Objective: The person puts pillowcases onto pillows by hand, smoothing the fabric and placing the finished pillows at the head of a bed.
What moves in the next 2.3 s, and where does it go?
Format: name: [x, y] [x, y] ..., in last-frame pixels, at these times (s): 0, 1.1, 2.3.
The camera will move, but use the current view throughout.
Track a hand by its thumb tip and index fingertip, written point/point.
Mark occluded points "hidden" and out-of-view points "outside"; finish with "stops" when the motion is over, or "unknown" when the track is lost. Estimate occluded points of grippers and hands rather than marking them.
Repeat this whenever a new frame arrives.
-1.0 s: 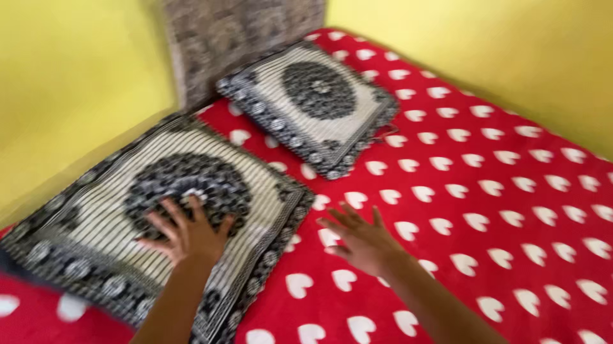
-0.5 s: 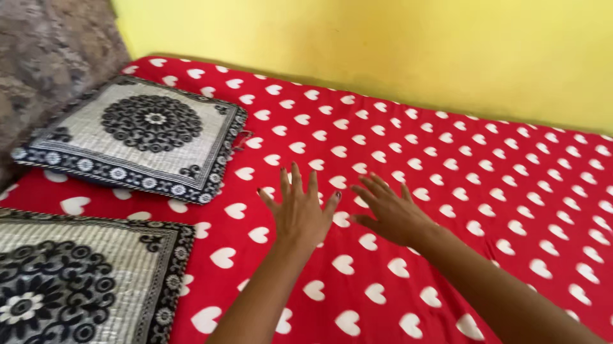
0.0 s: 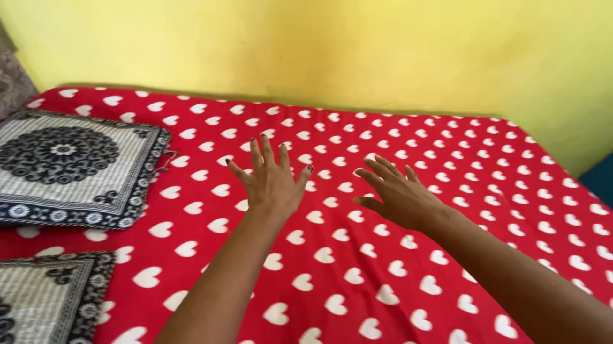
left hand: [311, 171]/[283, 145] [331, 263]/[281, 185] outside
right hand: [361, 202]/[362, 171] [442, 265]/[453, 188] outside

